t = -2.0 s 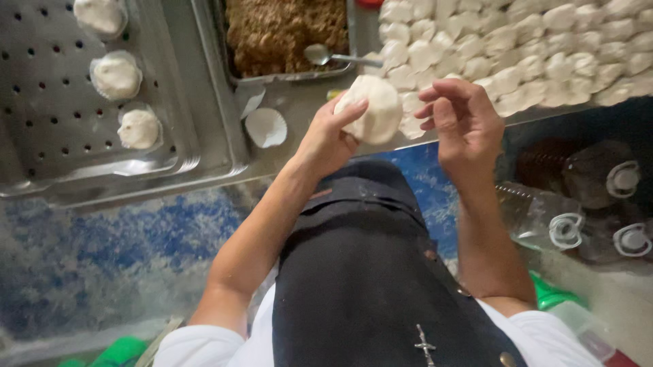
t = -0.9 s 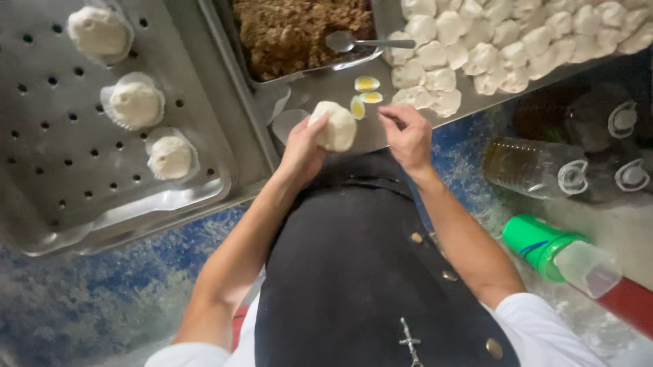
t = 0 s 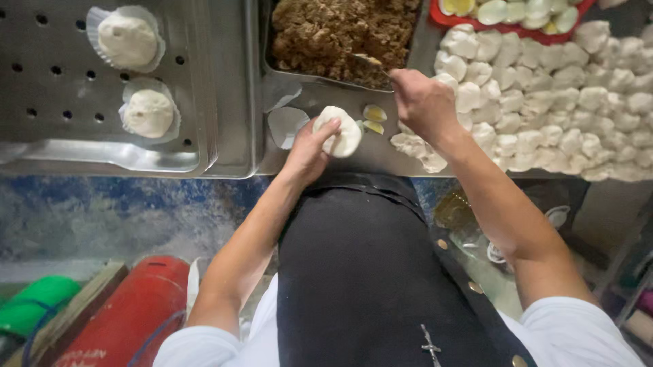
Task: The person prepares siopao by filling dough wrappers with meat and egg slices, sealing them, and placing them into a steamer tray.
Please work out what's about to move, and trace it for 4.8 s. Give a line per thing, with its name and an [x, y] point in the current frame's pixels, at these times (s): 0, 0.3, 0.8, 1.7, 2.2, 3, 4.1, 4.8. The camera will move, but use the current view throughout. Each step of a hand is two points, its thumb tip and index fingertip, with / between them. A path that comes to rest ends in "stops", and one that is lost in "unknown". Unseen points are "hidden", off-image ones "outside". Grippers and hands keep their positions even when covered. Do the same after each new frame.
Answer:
white dough wrapper / bun: [339, 131] [325, 106] [336, 104] [334, 115] [339, 46] [315, 93] [345, 74] [336, 77]
metal spoon: [384, 69] [357, 75] [377, 67] [380, 82] [401, 65] [402, 76] stops
left hand: [334, 122]/[339, 116] [317, 100]/[323, 96] [325, 92]/[337, 88] [330, 98]/[336, 94] [325, 37]/[340, 29] [308, 83]/[312, 74] [348, 66]/[345, 53] [338, 70]/[336, 57]
right hand: [395, 85]/[394, 77] [379, 93]/[361, 77] [396, 79]/[384, 71] [392, 85]/[384, 79] [408, 97]/[399, 76] [417, 97]/[406, 91] [397, 105]/[395, 82] [399, 104]/[395, 85]

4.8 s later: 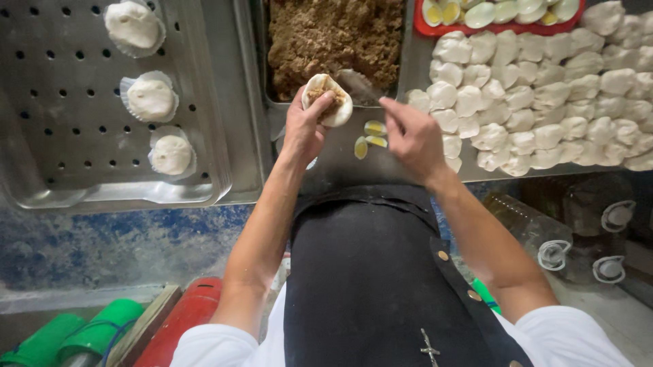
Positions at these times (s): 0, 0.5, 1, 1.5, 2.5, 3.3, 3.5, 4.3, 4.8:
white dough wrapper / bun: [328, 100] [327, 114] [326, 116] [332, 126] [333, 123] [325, 98] [327, 108] [343, 135] [355, 146]
metal spoon: [373, 97] [374, 99] [387, 106] stops
boiled egg slice: [375, 128] [375, 128] [375, 128] [372, 126] [333, 121] [334, 103] [331, 115] [343, 134] [349, 130]
boiled egg slice: [377, 141] [377, 141] [377, 141] [377, 141] [371, 139] [370, 157] [370, 163] stops
left hand: [327, 94]/[325, 81] [318, 106]/[324, 93] [323, 111]/[326, 97] [322, 113]/[335, 105] [337, 125]/[339, 100] [335, 111]/[317, 75] [338, 120]/[322, 83] [353, 146]/[356, 111] [360, 161]/[366, 124]
right hand: [388, 118]/[381, 101] [380, 94]/[378, 88] [385, 140]/[389, 127] [371, 137]/[374, 124] [369, 141]/[369, 130] [347, 124]/[353, 106] [356, 122]/[364, 112] [357, 147]/[365, 142] [354, 158]/[356, 156]

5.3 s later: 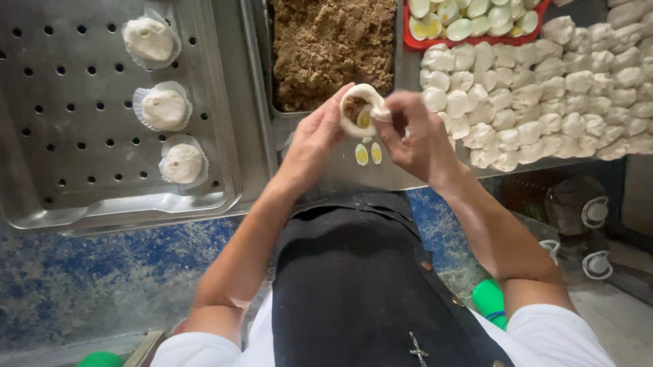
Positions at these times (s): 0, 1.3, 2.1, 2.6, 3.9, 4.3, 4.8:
white dough wrapper / bun: [362, 110] [349, 122] [356, 123] [356, 126] [317, 158] [353, 165] [344, 175]
white paper liner: hidden hidden hidden hidden [310, 164] [348, 166] [343, 179]
left hand: [335, 104]/[354, 87] [357, 150]/[342, 95] [315, 106]/[362, 99] [326, 114]/[364, 97] [285, 129]/[301, 123] [311, 124]/[303, 108] [450, 165]/[456, 165]
right hand: [378, 116]/[385, 100] [371, 132]/[373, 112] [382, 117]/[387, 105] [371, 130]/[376, 120] [321, 168]/[316, 145] [355, 182]/[364, 159] [440, 159]/[455, 158]

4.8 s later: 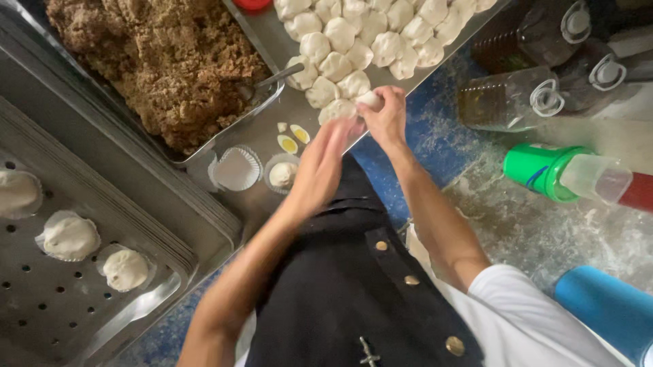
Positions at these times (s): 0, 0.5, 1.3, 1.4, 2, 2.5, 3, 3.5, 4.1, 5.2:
white dough wrapper / bun: [369, 102] [390, 106] [223, 205] [234, 197] [250, 197] [253, 179] [230, 151] [213, 95] [198, 137] [195, 131]
metal spoon: [270, 80] [270, 80] [270, 80] [270, 80] [241, 97] [236, 82] [251, 107] [236, 97] [250, 93] [226, 108]
left hand: [337, 136]/[351, 125] [341, 71]/[366, 58] [112, 128]/[200, 33] [150, 136]/[236, 80] [264, 206]/[266, 192] [244, 175]/[250, 162] [226, 150]/[230, 141] [189, 91]/[196, 72] [184, 133]/[188, 118] [196, 121]/[190, 108]
right hand: [359, 103]/[373, 93] [375, 119]/[392, 96] [200, 170]/[151, 90] [227, 183]/[200, 100] [235, 89]/[249, 66] [261, 94]/[252, 86] [259, 106]/[255, 105] [265, 105]/[246, 93] [267, 93]/[262, 91] [260, 121]/[242, 108]

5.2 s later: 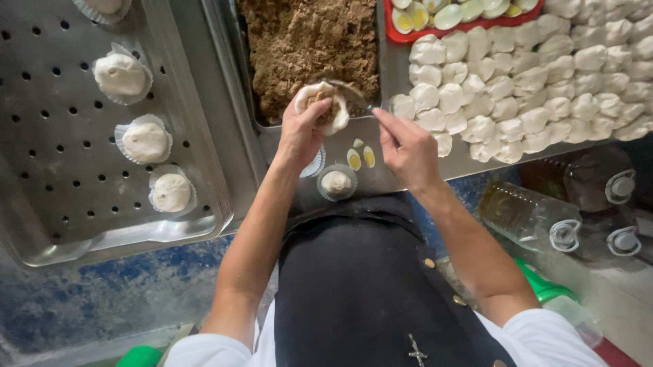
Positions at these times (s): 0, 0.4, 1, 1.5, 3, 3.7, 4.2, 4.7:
white dough wrapper / bun: [321, 108] [323, 114] [318, 138] [333, 146] [340, 144] [351, 166] [356, 166] [350, 148]
metal spoon: [367, 105] [369, 107] [371, 132] stops
boiled egg slice: [368, 157] [368, 157] [368, 157] [390, 148] [342, 154] [345, 168] [350, 162] [355, 157]
left hand: [327, 101]/[327, 88] [313, 103]/[321, 95] [317, 136]/[318, 116] [321, 137]/[333, 121] [353, 158]/[348, 123] [363, 172]/[369, 145] [367, 179]/[374, 151] [339, 147]/[350, 121]
right hand: [386, 129]/[380, 111] [385, 130]/[379, 114] [397, 119]/[396, 114] [388, 143]/[397, 134] [369, 157]/[374, 153] [371, 170]/[376, 165] [368, 176]/[364, 167] [369, 161]/[378, 149]

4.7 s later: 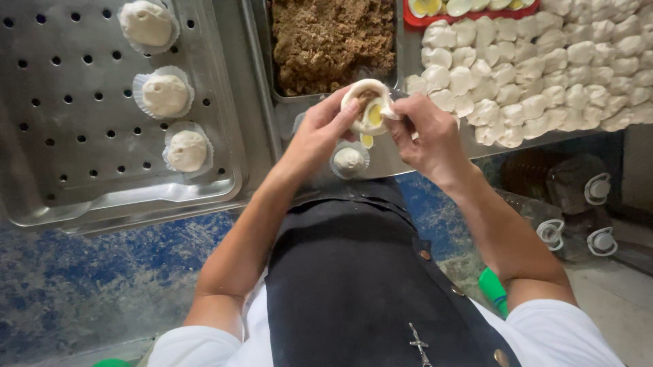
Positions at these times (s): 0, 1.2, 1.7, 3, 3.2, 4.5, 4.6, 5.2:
white dough wrapper / bun: [368, 107] [369, 111] [362, 120] [359, 114] [351, 106] [410, 145] [407, 145] hidden
white dough wrapper / bun: [473, 127] [473, 127] [473, 127] [473, 127] [473, 127] [473, 127] [473, 127] [436, 151]
stack of white paper liners: [303, 125] hidden hidden hidden hidden [329, 118] [327, 126] [327, 126]
left hand: [359, 105]/[368, 83] [348, 120]/[357, 77] [346, 125]/[373, 94] [347, 97]/[353, 72] [329, 87]/[336, 59] [318, 115]/[297, 101] [339, 122]/[316, 96] [350, 88]/[391, 69]
right hand: [387, 119]/[396, 108] [383, 119]/[381, 103] [377, 129]/[378, 112] [369, 129]/[372, 111] [357, 136]/[373, 73] [402, 152]/[422, 135] [407, 149]/[426, 137] [382, 159]/[383, 138]

